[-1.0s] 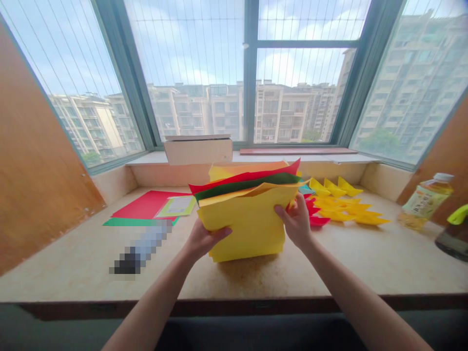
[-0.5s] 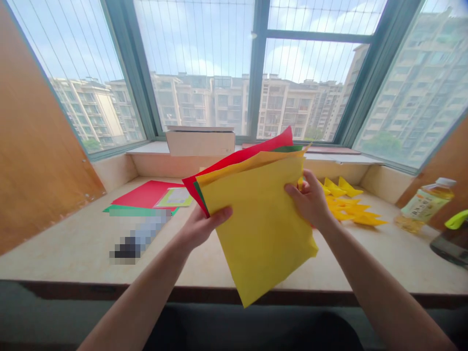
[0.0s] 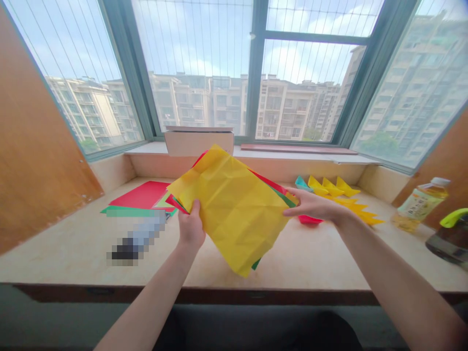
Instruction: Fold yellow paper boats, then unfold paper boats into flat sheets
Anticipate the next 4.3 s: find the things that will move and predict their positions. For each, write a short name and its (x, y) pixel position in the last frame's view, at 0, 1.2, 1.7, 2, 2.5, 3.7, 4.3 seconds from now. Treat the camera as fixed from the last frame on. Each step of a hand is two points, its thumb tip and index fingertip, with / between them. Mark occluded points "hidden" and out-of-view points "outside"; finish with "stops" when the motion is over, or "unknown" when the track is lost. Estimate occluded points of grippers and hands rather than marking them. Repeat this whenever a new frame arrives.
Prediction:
stack of colored paper sheets: (233, 208) (252, 204) (247, 218) (248, 212) (253, 214) (253, 220) (255, 214)
left hand: (199, 198)/(193, 190) (203, 213)/(207, 198) (190, 248)/(207, 235) (207, 227)/(212, 212) (221, 222)/(218, 209) (224, 226)/(221, 213) (223, 219)/(220, 207)
right hand: (286, 213)/(274, 194) (295, 199)/(293, 188) (289, 202)/(292, 187) (289, 202)/(298, 185) (297, 206)/(298, 199) (302, 206)/(294, 202) (294, 208)/(294, 202)

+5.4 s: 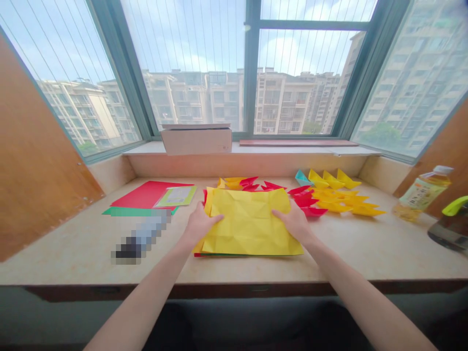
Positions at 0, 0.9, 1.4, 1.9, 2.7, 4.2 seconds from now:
teal paper boat: (302, 179) (302, 179) (302, 179) (302, 179) (302, 179) (253, 175)
left hand: (224, 215)/(212, 200) (237, 233)/(239, 219) (234, 231)/(237, 217) (243, 225)/(247, 215) (256, 207)/(258, 211) (264, 218)/(270, 220)
right hand: (273, 210)/(279, 198) (246, 226)/(249, 214) (254, 215)/(260, 205) (254, 216)/(261, 204) (260, 209)/(262, 203) (259, 189)/(258, 188)

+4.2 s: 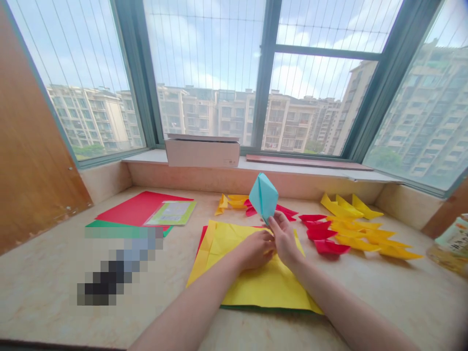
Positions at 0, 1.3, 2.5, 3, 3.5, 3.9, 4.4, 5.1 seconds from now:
teal paper boat: (263, 197) (260, 222) (257, 235) (254, 234) (256, 228) (258, 235) (260, 240) (266, 217)
yellow paper boat: (365, 209) (365, 209) (359, 204) (335, 203) (309, 201) (316, 199) stops
yellow paper boat: (347, 209) (347, 209) (346, 205) (323, 204) (299, 202) (303, 201) stops
yellow paper boat: (331, 207) (331, 207) (332, 205) (312, 203) (290, 201) stops
left hand: (274, 252)/(281, 255) (263, 226)/(262, 224) (258, 224)/(258, 230) (257, 224)/(253, 228) (258, 223)/(257, 218) (258, 220)/(264, 223) (259, 222)/(266, 229) (239, 211)/(250, 203)
right hand: (271, 215)/(268, 213) (273, 224)/(270, 220) (354, 199)/(359, 201) unknown

